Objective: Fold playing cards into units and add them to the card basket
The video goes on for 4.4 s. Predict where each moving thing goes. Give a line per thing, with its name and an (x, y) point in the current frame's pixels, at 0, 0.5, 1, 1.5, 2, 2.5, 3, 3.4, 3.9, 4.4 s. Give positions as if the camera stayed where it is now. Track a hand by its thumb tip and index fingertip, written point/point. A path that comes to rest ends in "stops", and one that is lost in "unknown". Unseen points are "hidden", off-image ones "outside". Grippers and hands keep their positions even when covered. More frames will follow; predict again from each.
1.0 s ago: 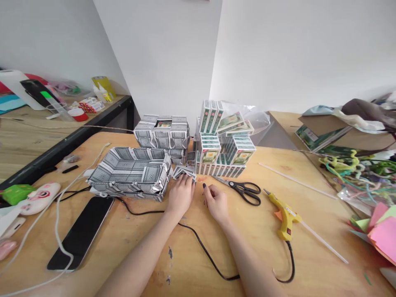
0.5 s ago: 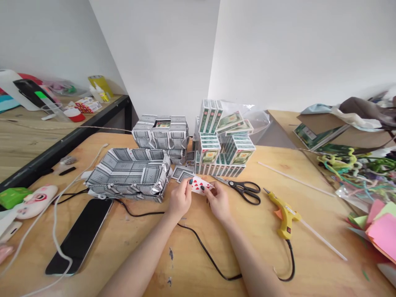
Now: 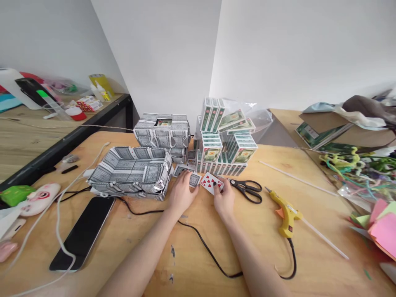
red hearts playing card: (211, 184) (209, 184) (209, 191) (208, 183) (207, 192) (206, 184) stops
nine of hearts playing card: (193, 179) (184, 173) (201, 179) (192, 185) (198, 194) (201, 186) stops
left hand: (197, 186)/(194, 173) (189, 182)/(193, 176) (203, 193)/(212, 195) (181, 180)/(184, 171) (191, 181)/(193, 171) (197, 183)/(199, 182) (196, 183)/(196, 186) (196, 183)/(198, 184) stops
right hand: (216, 185)/(216, 182) (212, 183)/(214, 184) (213, 181)/(210, 187) (214, 182)/(213, 182) (204, 189)/(203, 188) (209, 184)/(208, 186) (208, 185)/(207, 185) (208, 185)/(207, 184) stops

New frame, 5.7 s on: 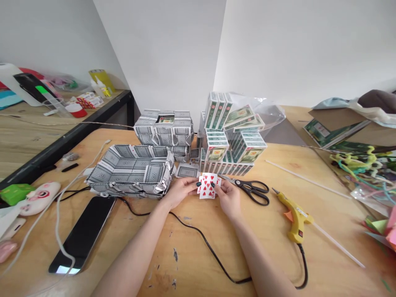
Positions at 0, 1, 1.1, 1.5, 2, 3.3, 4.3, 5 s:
left hand: (201, 185)/(204, 181) (203, 184)/(206, 183) (203, 184)/(206, 183) (204, 184)/(206, 184) (203, 184)/(205, 183) (204, 184)/(205, 184) (201, 182)/(198, 191) (200, 182)/(194, 192)
right hand: (214, 184)/(213, 185) (213, 186)/(213, 191) (213, 186)/(213, 191) (213, 186)/(215, 192) (213, 186)/(216, 192) (213, 188)/(219, 191) (209, 191)/(208, 189) (207, 191)/(208, 193)

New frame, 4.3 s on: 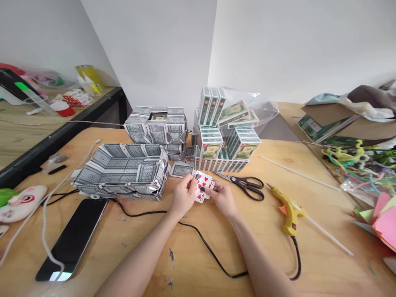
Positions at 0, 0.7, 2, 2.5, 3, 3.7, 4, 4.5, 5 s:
left hand: (196, 180)/(193, 189) (195, 180)/(190, 190) (197, 183)/(190, 189) (196, 183)/(191, 189) (202, 190)/(199, 197) (201, 191)/(200, 198) (197, 186)/(196, 193) (200, 189)/(199, 194) (198, 184)/(194, 192)
right hand: (204, 189)/(203, 187) (203, 189)/(204, 191) (205, 185)/(207, 188) (209, 184)/(204, 182) (213, 185)/(209, 188) (215, 184)/(213, 187) (210, 184)/(207, 179) (210, 185)/(209, 185) (214, 180)/(208, 185)

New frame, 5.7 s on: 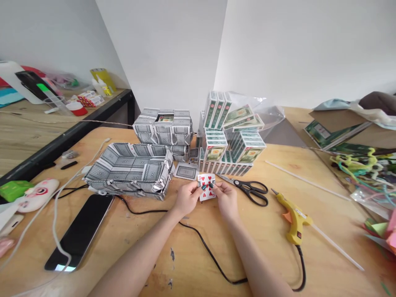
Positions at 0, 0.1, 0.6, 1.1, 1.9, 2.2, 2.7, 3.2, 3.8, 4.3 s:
red hearts playing card: (208, 186) (208, 187) (200, 193) (195, 189) (202, 187) (201, 189) (202, 190) (204, 191) stops
nine of hearts playing card: (207, 186) (207, 187) (198, 192) (193, 187) (202, 187) (201, 189) (201, 190) stops
left hand: (203, 189)/(197, 197) (202, 189)/(197, 198) (208, 189)/(210, 185) (203, 181)/(204, 183) (196, 182)/(200, 178) stops
right hand: (211, 185)/(212, 187) (212, 185)/(213, 189) (202, 192)/(201, 189) (198, 194)/(194, 202) (208, 185)/(206, 195) (207, 187)/(206, 181) (209, 186)/(209, 183) (208, 187)/(205, 183) (208, 186)/(204, 183) (211, 186)/(208, 184)

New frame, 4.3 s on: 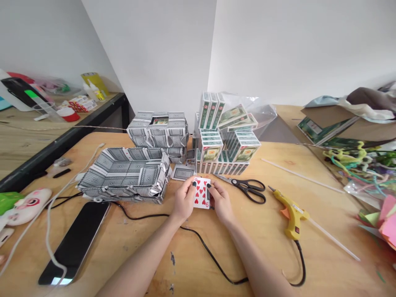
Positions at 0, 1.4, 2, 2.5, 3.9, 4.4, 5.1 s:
left hand: (194, 186)/(198, 178) (194, 187)/(198, 187) (197, 183)/(199, 184) (197, 183)/(198, 188) (198, 186)/(199, 184) (190, 180)/(196, 179) (195, 189)/(198, 187)
right hand: (208, 186)/(206, 185) (208, 186)/(207, 193) (205, 187)/(200, 187) (203, 191)/(199, 192) (211, 185)/(210, 184) (204, 188)/(203, 189) (207, 189)/(205, 186)

